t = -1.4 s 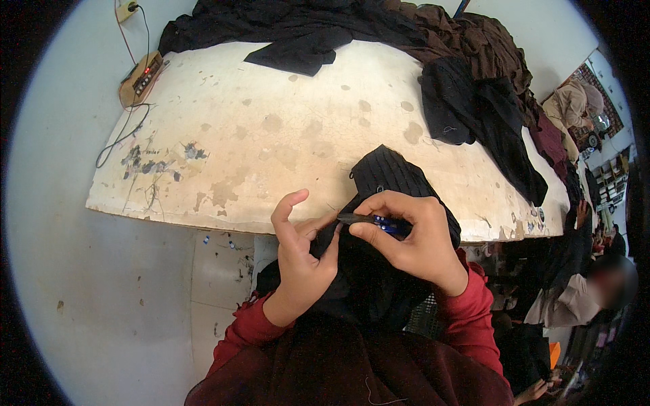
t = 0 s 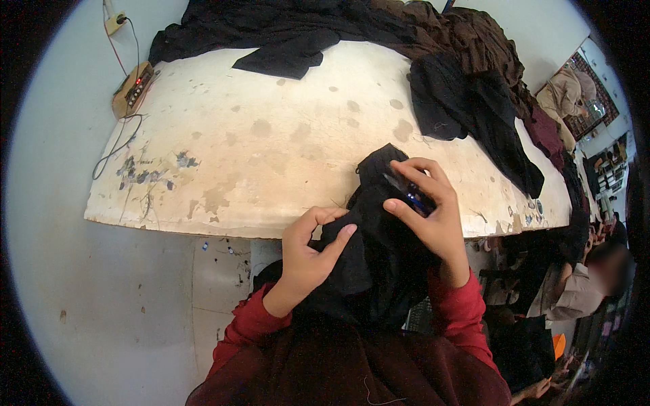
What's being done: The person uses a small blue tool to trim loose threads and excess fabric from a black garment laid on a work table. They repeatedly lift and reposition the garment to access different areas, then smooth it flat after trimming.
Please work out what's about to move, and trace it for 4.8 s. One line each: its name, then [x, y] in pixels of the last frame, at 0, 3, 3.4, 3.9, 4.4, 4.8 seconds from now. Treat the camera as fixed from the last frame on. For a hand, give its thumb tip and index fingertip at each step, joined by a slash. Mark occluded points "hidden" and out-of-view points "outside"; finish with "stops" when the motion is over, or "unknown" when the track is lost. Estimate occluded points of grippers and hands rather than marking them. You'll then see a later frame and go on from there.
blue thread snips: [408, 192] [449, 124] [370, 163] [391, 161] [360, 190] [349, 198]
black garment with white label: [366, 254] [344, 248] [343, 245] [353, 244] [350, 251] [349, 253]
left hand: [350, 228]/[338, 226] [267, 204]/[256, 180] [323, 189]/[317, 185] [336, 197]/[332, 186] [337, 201]/[337, 190] [338, 203]/[338, 193]
right hand: [388, 203]/[392, 177] [429, 115]/[436, 97] [348, 173]/[350, 145] [370, 171]/[377, 140] [354, 198]/[354, 182] [357, 204]/[357, 189]

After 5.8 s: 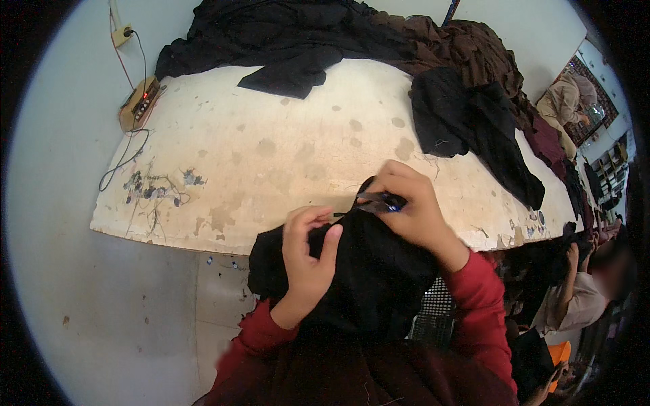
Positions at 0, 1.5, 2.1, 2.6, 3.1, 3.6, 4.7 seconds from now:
blue thread snips: [382, 201] [387, 257] [392, 256] [393, 260] [393, 210] [408, 228] hidden
black garment with white label: [355, 269] [356, 281] [357, 280] [358, 281] [352, 265] [342, 257] hidden
left hand: [333, 220]/[325, 210] [353, 257]/[312, 253] [351, 259]/[311, 254] [352, 260]/[317, 259] [364, 269]/[344, 272] [389, 283]/[392, 282] unknown
right hand: [377, 209]/[363, 195] [370, 265]/[379, 243] [374, 258]/[381, 243] [378, 260]/[383, 247] [377, 217]/[379, 202] [385, 231]/[393, 212] unknown

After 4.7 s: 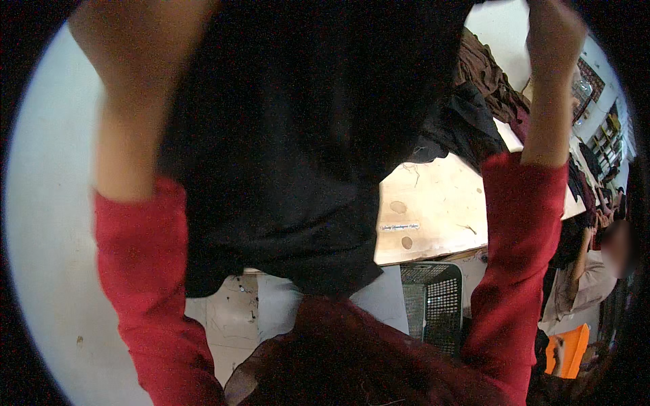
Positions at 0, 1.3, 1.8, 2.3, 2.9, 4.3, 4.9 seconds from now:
blue thread snips: hidden [346, 244] [359, 272] [352, 258] [357, 258] [360, 256] [368, 265]

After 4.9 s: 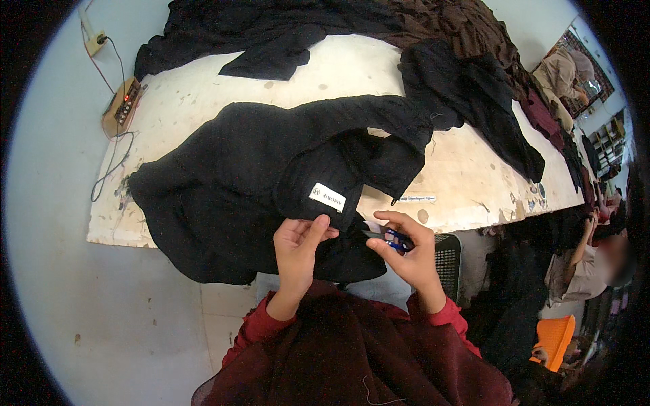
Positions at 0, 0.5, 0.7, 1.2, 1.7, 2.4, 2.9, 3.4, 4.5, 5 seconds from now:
blue thread snips: [391, 239] [369, 230] [369, 230] [394, 221] [369, 213] [376, 207] [353, 226] [343, 227] [355, 246] [400, 214]
right hand: [368, 241]/[377, 216] [355, 233]/[363, 217] [355, 231]/[362, 217] [363, 223]/[371, 196] [335, 215]/[342, 210] [349, 223]/[357, 191] [355, 234]/[354, 218] [350, 233]/[350, 220] [352, 235]/[338, 218] [364, 225]/[365, 214]

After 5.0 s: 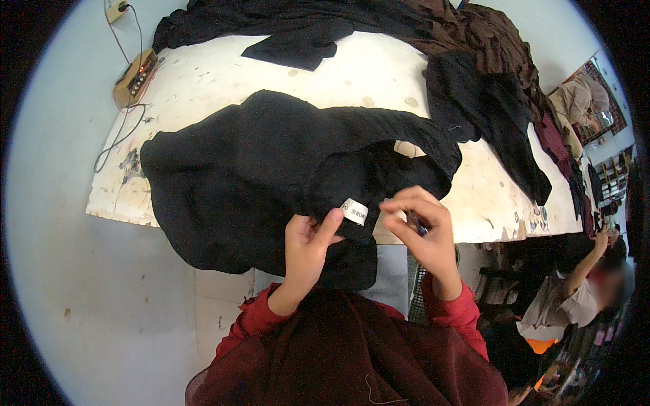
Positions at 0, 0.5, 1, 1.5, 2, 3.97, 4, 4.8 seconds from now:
blue thread snips: [416, 222] [398, 219] [394, 225] [405, 271] [439, 238] [374, 252] [374, 252] [410, 226]
black garment with white label: [286, 178] [287, 183] [289, 185] [289, 185] [287, 186] [290, 194] stops
left hand: [335, 211]/[335, 211] [340, 223]/[342, 216] [354, 212]/[359, 209] [363, 217]/[357, 211] [360, 214]/[357, 206] [361, 244]/[352, 228] [361, 243]/[351, 226] [330, 246]/[343, 225]
right hand: [381, 228]/[383, 218] [368, 218]/[371, 220] [366, 225]/[366, 221] [381, 266]/[375, 244] [407, 243]/[407, 226] [404, 254]/[410, 254] [403, 254]/[410, 253] [385, 225]/[391, 203]

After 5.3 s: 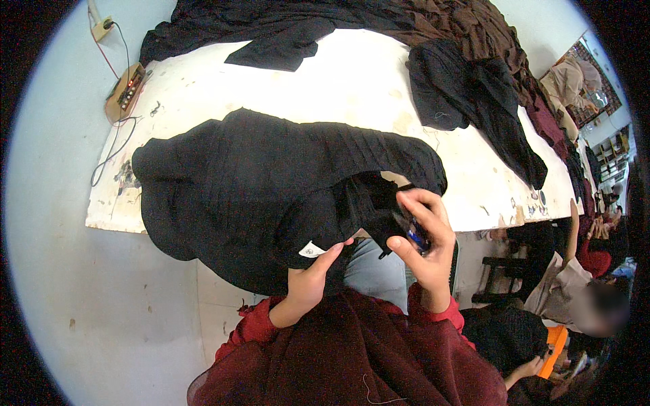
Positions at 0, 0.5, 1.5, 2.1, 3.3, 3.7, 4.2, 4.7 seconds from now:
blue thread snips: [414, 234] [389, 247] [447, 197] [509, 135] [453, 206] [460, 185] [407, 255] [462, 233]
black garment with white label: [279, 193] [280, 195] [279, 195] [276, 201] [276, 201] [302, 206] [294, 208] [292, 209]
left hand: [334, 250]/[339, 231] [342, 254]/[342, 241] [335, 261]/[344, 242] [304, 344]/[327, 305] [330, 210]/[319, 174] [341, 133]/[327, 139] [373, 221]/[374, 215] [348, 204]/[352, 176]
right hand: [383, 239]/[394, 203] [371, 244]/[381, 231] [417, 174]/[422, 145] [489, 116]/[496, 107] [428, 195]/[454, 168] [439, 179]/[432, 183] [382, 230]/[397, 215] [434, 223]/[434, 206]

